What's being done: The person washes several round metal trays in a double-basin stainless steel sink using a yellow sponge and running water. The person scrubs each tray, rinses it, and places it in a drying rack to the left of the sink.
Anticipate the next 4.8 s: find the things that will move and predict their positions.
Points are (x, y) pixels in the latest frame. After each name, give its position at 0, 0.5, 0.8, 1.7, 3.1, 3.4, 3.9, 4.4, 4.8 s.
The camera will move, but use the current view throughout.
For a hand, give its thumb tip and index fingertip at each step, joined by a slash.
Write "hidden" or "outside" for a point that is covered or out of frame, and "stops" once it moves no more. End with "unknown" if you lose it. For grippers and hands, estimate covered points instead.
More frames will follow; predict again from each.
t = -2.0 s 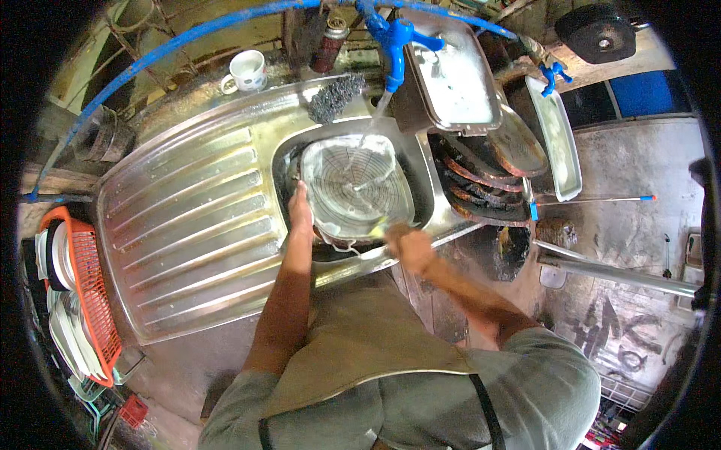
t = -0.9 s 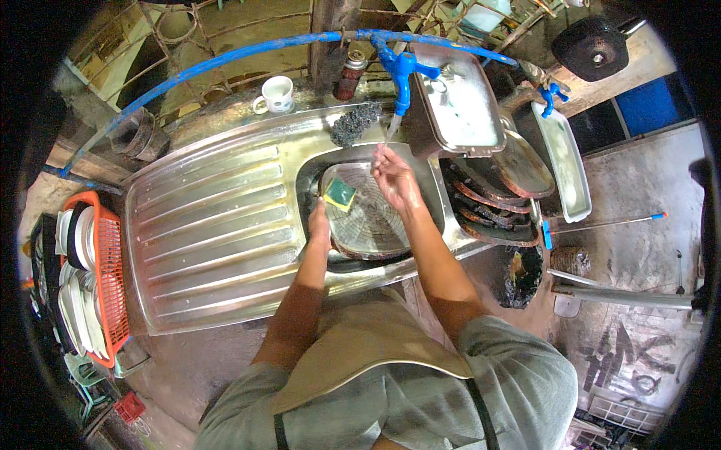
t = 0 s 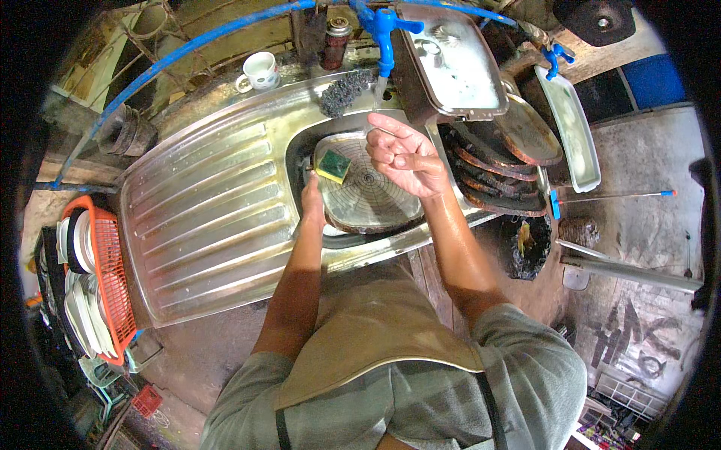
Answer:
ridged metal grill tray: (367, 182) (369, 181) (369, 181) (365, 181) (358, 154) (355, 150) (360, 158) (367, 155) (362, 153)
yellow and green sponge: (332, 165) (332, 165) (332, 165) (396, 163) (444, 83) stops
blue plastic tap handle: (403, 25) (403, 25) (403, 25) (403, 25) (403, 25) (403, 25) (403, 25) (386, 19) (380, 17)
left hand: (312, 172)/(325, 174) (313, 171)/(326, 174) (314, 171)/(327, 173) (306, 175)/(315, 179) (290, 193)/(293, 174) (299, 182)/(279, 170) (328, 133)/(312, 117) (368, 129)/(351, 104) (365, 123)/(342, 96)
right hand: (403, 164)/(373, 117) (409, 169)/(366, 122) (408, 167)/(365, 122) (402, 179)/(400, 165) (364, 98)/(357, 79) (397, 116)/(404, 109) (452, 152)/(455, 144) (387, 10)/(375, 4) (382, 9)/(364, 8)

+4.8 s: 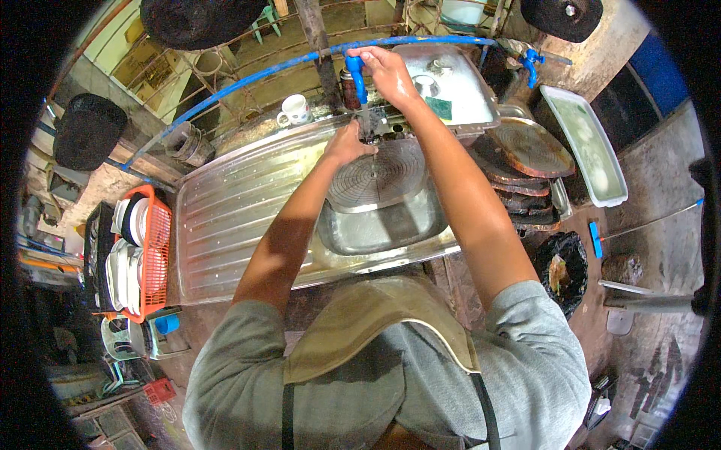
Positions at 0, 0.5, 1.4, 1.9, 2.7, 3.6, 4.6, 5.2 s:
ridged metal grill tray: (376, 177) (361, 183) (349, 164) (346, 182) (366, 167) (212, 260) stops
ridged metal grill tray: (532, 147) (532, 147) (532, 147) (532, 147) (532, 153) (543, 182) (371, 211) (390, 213)
steel wool scourer: (371, 121) (371, 121) (371, 121) (371, 121) (371, 121) (371, 121) (363, 135) (344, 193)
left hand: (376, 150)/(360, 130) (333, 151)/(326, 142) (309, 169)/(302, 169) (324, 159)/(313, 148) (361, 139)/(353, 123) (202, 288)/(202, 291) (339, 221)/(339, 212) (347, 204)/(350, 205)
right hand: (362, 54)/(353, 55) (366, 111)/(353, 119) (366, 119)/(356, 143) (373, 124)/(369, 128) (543, 176)/(541, 176) (578, 213)/(587, 204) (361, 130)/(376, 118) (356, 195)/(356, 190)

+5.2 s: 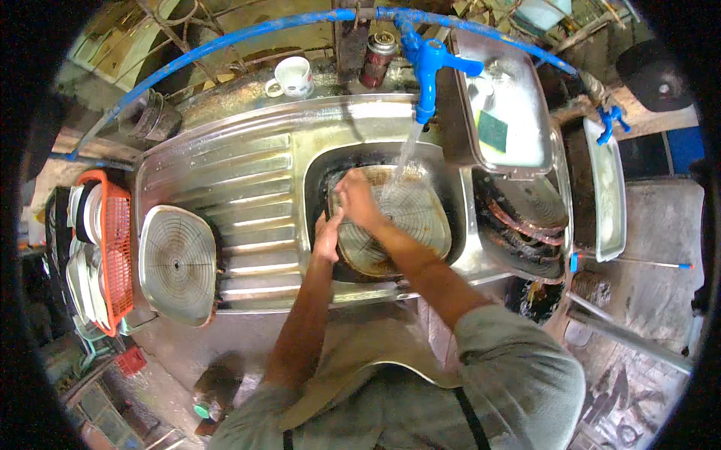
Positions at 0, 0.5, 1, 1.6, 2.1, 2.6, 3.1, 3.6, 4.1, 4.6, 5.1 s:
steel wool scourer: (341, 193) (407, 180) (380, 178) (434, 190) (427, 213) (395, 253) (383, 253) (373, 243) (388, 258) (367, 242) (450, 234)
left hand: (343, 206)/(344, 202) (356, 216)/(355, 209) (359, 215)/(358, 206) (362, 212)/(363, 202) (355, 213)/(363, 211) (344, 209)/(350, 208) (347, 202)/(355, 201) (334, 197)/(356, 202) (340, 199)/(361, 200) (342, 199)/(351, 204) (354, 214)/(358, 205)
right hand: (353, 189)/(354, 184) (394, 179)/(395, 175) (385, 179)/(386, 177) (427, 192)/(434, 183) (424, 219)/(427, 207) (404, 259)/(403, 256) (391, 255)/(389, 255) (375, 248)/(374, 243) (374, 252)/(376, 251) (374, 236)/(373, 233) (456, 244)/(453, 241)

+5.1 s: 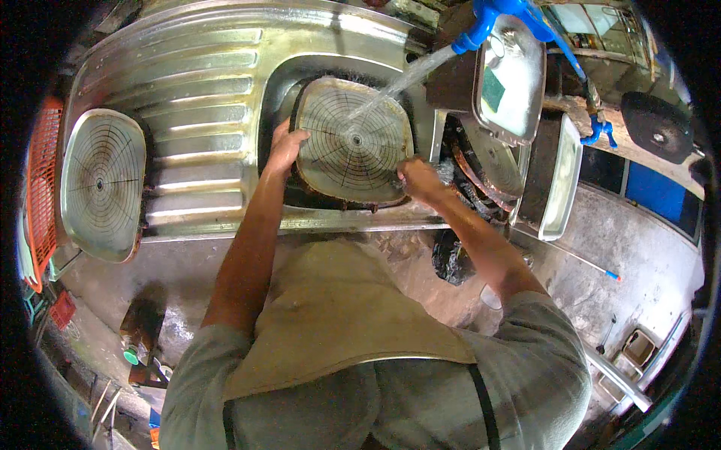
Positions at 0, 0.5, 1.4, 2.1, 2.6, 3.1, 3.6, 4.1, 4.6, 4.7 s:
yellow and green sponge: (492, 90) (492, 90) (492, 90) (492, 90) (492, 90) (483, 75) (362, 150) (339, 99) (342, 106) (317, 112)
steel wool scourer: (403, 173) (371, 104) (385, 107) (360, 100) (393, 114) (355, 22) stops
left hand: (309, 132)/(314, 122) (310, 127)/(313, 121) (293, 113)/(299, 126) (291, 111)/(298, 121) (305, 117)/(308, 118) (303, 116)/(299, 115) (297, 101)/(301, 112) (310, 121)/(308, 121) (299, 106)/(300, 118) (296, 100)/(301, 118)
right hand: (408, 185)/(405, 181) (360, 111)/(366, 104) (358, 101)/(361, 100) (350, 106)/(353, 102) (401, 101)/(394, 96) (476, 86)/(485, 63) (354, 165)/(368, 137) (334, 117)/(335, 101) (335, 119)/(345, 101) (318, 130)/(325, 113)

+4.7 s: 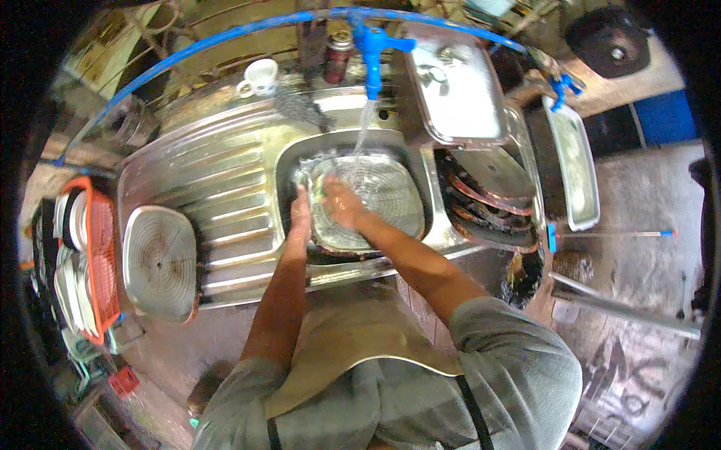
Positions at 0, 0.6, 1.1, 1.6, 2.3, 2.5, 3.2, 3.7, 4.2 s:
ridged metal grill tray: (366, 204) (355, 206) (357, 205) (357, 206) (334, 170) (342, 167) (349, 175) (340, 192) (336, 169)
yellow and green sponge: (321, 188) (355, 167) (391, 196) (364, 210) (463, 82) stops
left hand: (301, 184)/(314, 197) (310, 191)/(314, 195) (303, 195)/(307, 199) (316, 205)/(316, 195) (298, 220)/(292, 208) (312, 196)/(309, 178) (338, 140)/(337, 117) (285, 199)/(288, 194) (281, 173)/(275, 167)
right hand: (327, 203)/(330, 187) (359, 180)/(364, 169) (389, 200)/(394, 189) (384, 210)/(382, 212) (369, 140)/(378, 126) (355, 143)/(365, 124) (370, 106)/(365, 107) (347, 88)/(321, 107) (361, 81)/(331, 107)

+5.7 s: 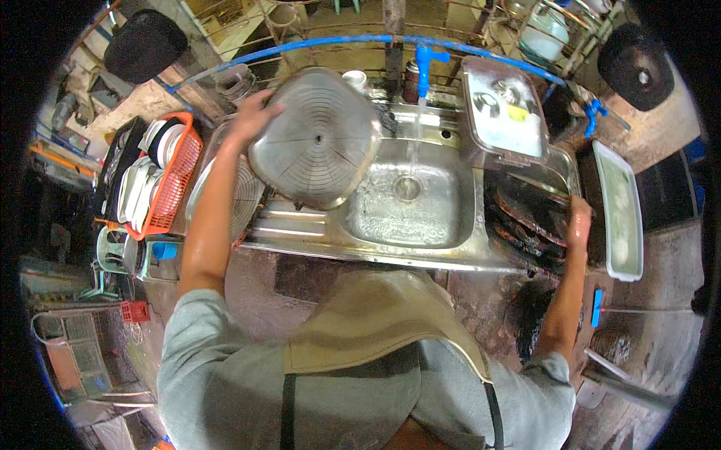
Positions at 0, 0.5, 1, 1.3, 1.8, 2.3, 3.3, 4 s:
ridged metal grill tray: (317, 138) (211, 203) stops
ridged metal grill tray: (539, 191) (513, 206) (392, 205) (379, 201) (412, 203) (410, 209) (417, 211) (430, 216)
steel wool scourer: (385, 118) (385, 118) (385, 118) (385, 118) (396, 144) (400, 182) (387, 157) (377, 196)
left hand: (285, 107)/(275, 94) (189, 232)/(187, 241) (327, 212)/(345, 209) (334, 209)/(337, 195) (376, 209)/(372, 194) (375, 197)/(367, 198) (376, 198)/(376, 204) (376, 192)/(385, 205)
right hand: (574, 213)/(575, 200) (588, 226)/(581, 204) (461, 207)/(448, 203) (432, 147)/(430, 136) (411, 170)/(414, 156) (408, 205)/(414, 205) (398, 180)/(403, 177) (391, 222)/(394, 218)

